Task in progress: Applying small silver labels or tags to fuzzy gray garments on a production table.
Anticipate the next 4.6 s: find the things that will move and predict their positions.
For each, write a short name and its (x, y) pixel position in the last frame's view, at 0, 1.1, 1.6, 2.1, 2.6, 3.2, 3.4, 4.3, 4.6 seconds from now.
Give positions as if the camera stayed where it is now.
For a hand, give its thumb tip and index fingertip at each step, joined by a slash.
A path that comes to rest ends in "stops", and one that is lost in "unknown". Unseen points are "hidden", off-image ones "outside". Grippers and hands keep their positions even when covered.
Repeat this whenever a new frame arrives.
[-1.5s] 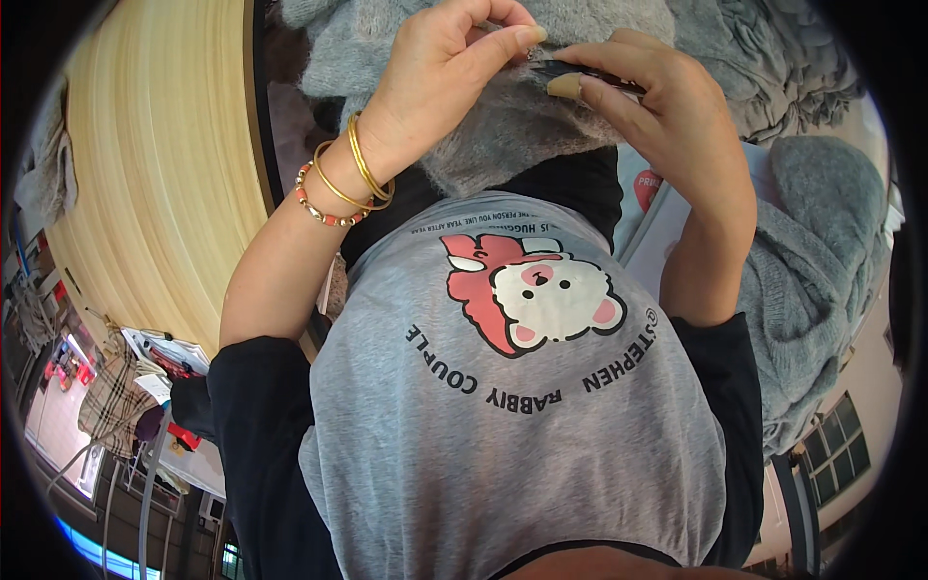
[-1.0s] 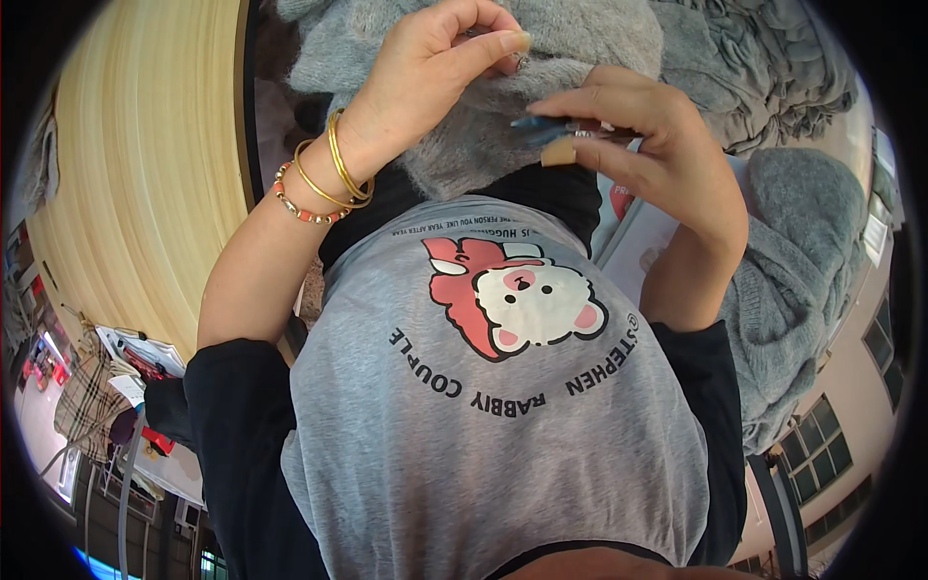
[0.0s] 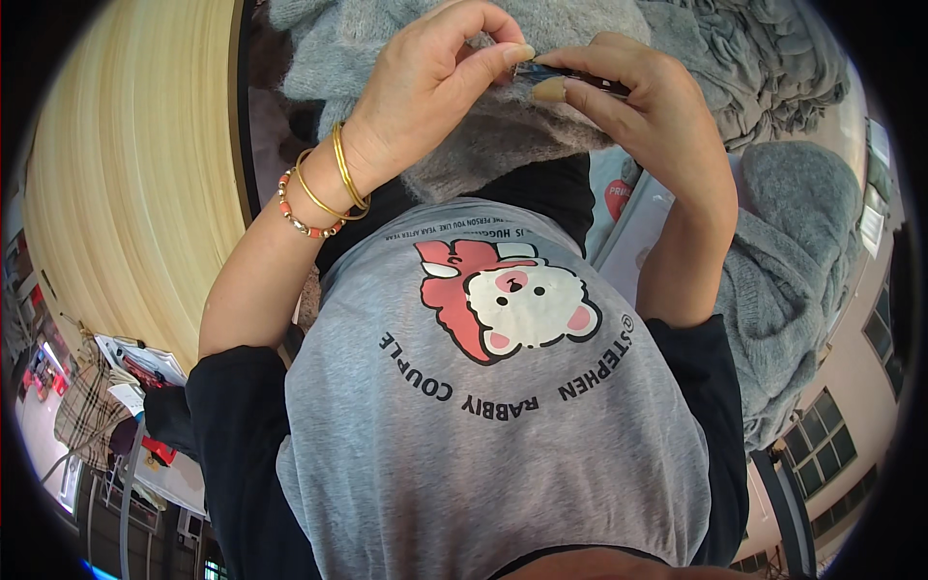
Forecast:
small metal thread snips: (568, 75) (484, 62) (150, 347) (144, 363) stops
fuzzy gray cardigan with silver buttons: (471, 84) (393, 30) (420, 32) (457, 56) (470, 54) (496, 29) (499, 31) (480, 37) (493, 28)
left hand: (513, 54)/(510, 56) (459, 39)/(482, 52) (137, 323)/(147, 338) (262, 163)/(254, 135) (382, 54)/(367, 50) (415, 60)/(419, 32) (475, 41)/(476, 22) (447, 24)/(475, 17) (483, 10)/(502, 4)
right hand: (564, 86)/(546, 63) (487, 106)/outside (530, 101)/(496, 68) (541, 91)/(520, 59) (596, 109)/(582, 61) (665, 61)/(663, 26) (619, 89)/(609, 41) (508, 75)/(497, 59) (586, 92)/(576, 38)

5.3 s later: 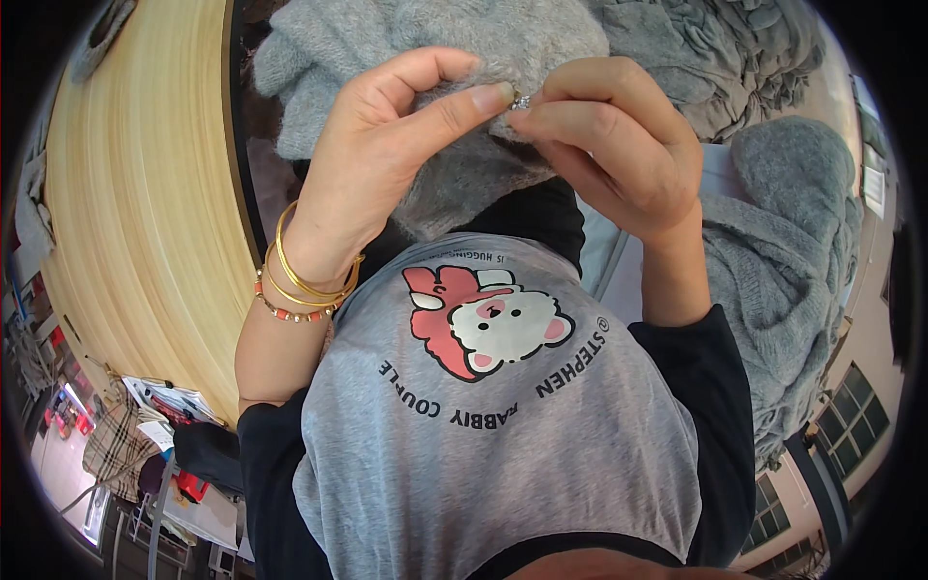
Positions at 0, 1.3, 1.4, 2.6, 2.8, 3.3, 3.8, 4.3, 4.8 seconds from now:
fuzzy gray cardigan with silver buttons: (452, 90) (425, 105) (423, 106) (431, 119) (432, 119) (435, 121) (438, 114) (442, 97) (439, 102)
left hand: (491, 101)/(500, 81) (468, 135)/(453, 85) (466, 131)/(452, 84) (443, 131)/(445, 115) (442, 134)/(443, 113) (439, 132)/(444, 116) (446, 136)/(437, 117) (433, 142)/(445, 120) (436, 143)/(446, 130)
right hand: (525, 129)/(525, 119) (498, 121)/(475, 106) (495, 121)/(472, 106) (495, 132)/(489, 106) (492, 128)/(493, 107) (496, 136)/(503, 117) (502, 143)/(507, 118) (502, 145)/(498, 129) (498, 137)/(495, 114)

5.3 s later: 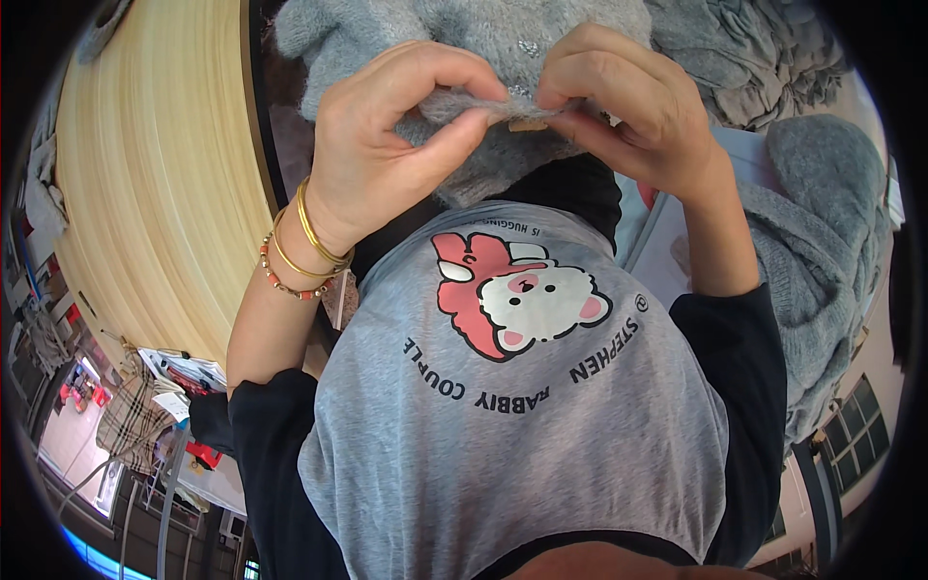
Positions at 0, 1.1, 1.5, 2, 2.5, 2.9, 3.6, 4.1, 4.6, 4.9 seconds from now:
left hand: (480, 116)/(486, 93) (480, 93)/(488, 70) (479, 103)/(485, 86) (488, 109)/(498, 83) (484, 99)/(497, 66) (482, 81)/(489, 51) (484, 89)/(487, 72) (471, 93)/(475, 74) (469, 95)/(478, 62) (461, 78)/(510, 33)
right hand: (553, 116)/(551, 96) (542, 97)/(532, 76) (535, 101)/(504, 76) (540, 103)/(539, 86) (538, 96)/(538, 81) (527, 79)/(509, 41) (523, 82)/(500, 53) (513, 73)/(495, 42) (525, 70)/(500, 36) (538, 71)/(516, 43)

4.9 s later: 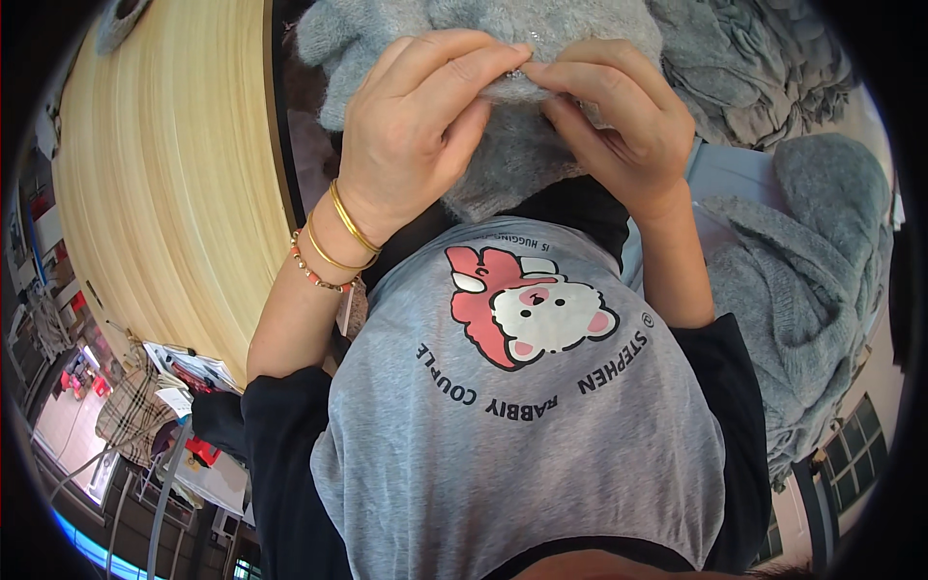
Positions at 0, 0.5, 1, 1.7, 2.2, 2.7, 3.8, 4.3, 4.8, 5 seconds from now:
fuzzy gray cardigan with silver buttons: (496, 84) (499, 78) (503, 72) (523, 76) (529, 67) (505, 64) (508, 64) (510, 71) (495, 75) (494, 79)
left hand: (480, 97)/(529, 56) (492, 100)/(549, 69) (502, 127)/(536, 100) (459, 42)/(451, 25) (431, 42)/(446, 29) (512, 61)/(515, 51) (513, 61)/(525, 53) (576, 97)/(583, 93) (540, 84)/(561, 78) (535, 88)/(555, 83)
right hand: (553, 93)/(534, 65) (572, 111)/(571, 79) (576, 140)/(576, 114) (645, 74)/(634, 58) (701, 95)/(687, 72) (540, 92)/(534, 76) (600, 125)/(591, 101) (597, 154)/(584, 137) (600, 122)/(592, 87) (595, 124)/(590, 100)

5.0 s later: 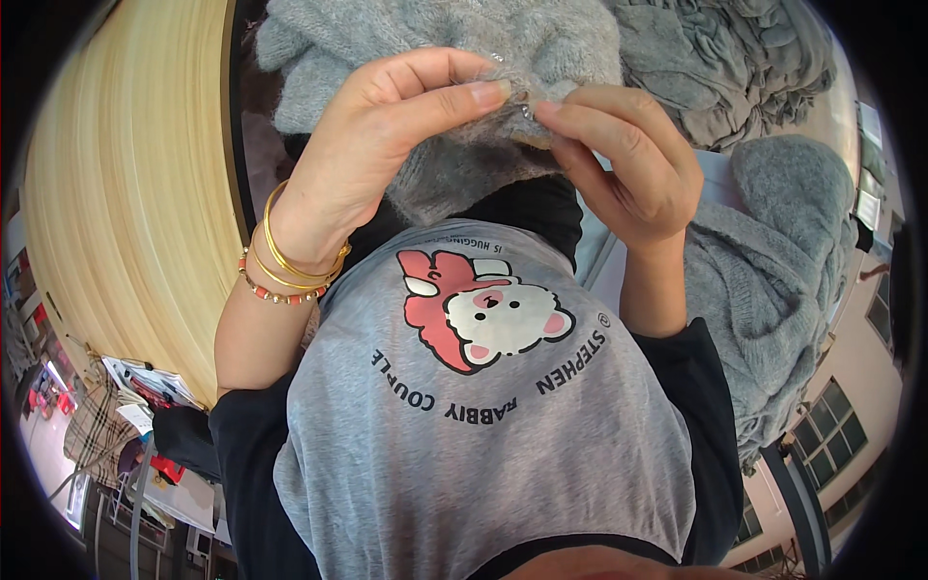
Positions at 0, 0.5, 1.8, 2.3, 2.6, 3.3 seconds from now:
fuzzy gray cardigan with silver buttons: (450, 80) (448, 84) (441, 112) (443, 112) (444, 104) (453, 84)
left hand: (491, 89)/(511, 85) (499, 125)/(497, 92) (455, 152)/(454, 128) (447, 148)/(447, 127) (427, 131)/(437, 113) (439, 124)/(458, 105)
right hand: (550, 126)/(546, 102) (533, 134)/(527, 109) (501, 158)/(492, 126) (511, 155)/(512, 130) (504, 145)/(513, 122) (502, 140)/(514, 117)

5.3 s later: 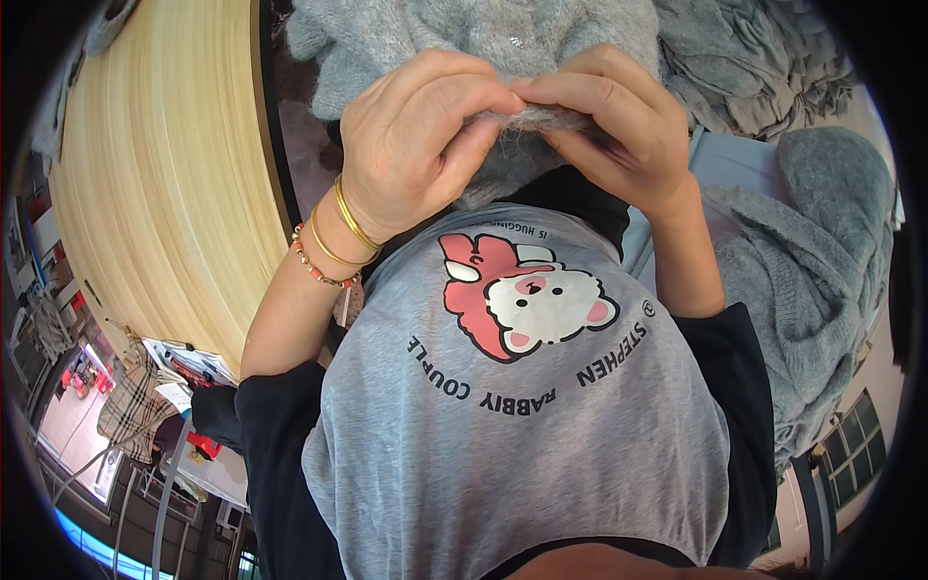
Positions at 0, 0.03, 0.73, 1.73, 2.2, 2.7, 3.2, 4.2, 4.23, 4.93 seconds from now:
fuzzy gray cardigan with silver buttons: (490, 70) (491, 70) (493, 68) (490, 60) (489, 22) outside hidden hidden hidden hidden
fuzzy gray knit garment: hidden hidden hidden hidden hidden hidden hidden (135, 2) (131, 25) (199, 128)
left hand: (495, 115)/(511, 100) (495, 115)/(510, 101) (488, 119)/(505, 108) (495, 130)/(495, 115) (457, 148)/(448, 137) (441, 115)/(421, 103) unknown
right hand: (545, 123)/(525, 83) (544, 123)/(526, 84) (555, 111)/(517, 77) (527, 132)/(507, 99) (467, 44)/outside unknown

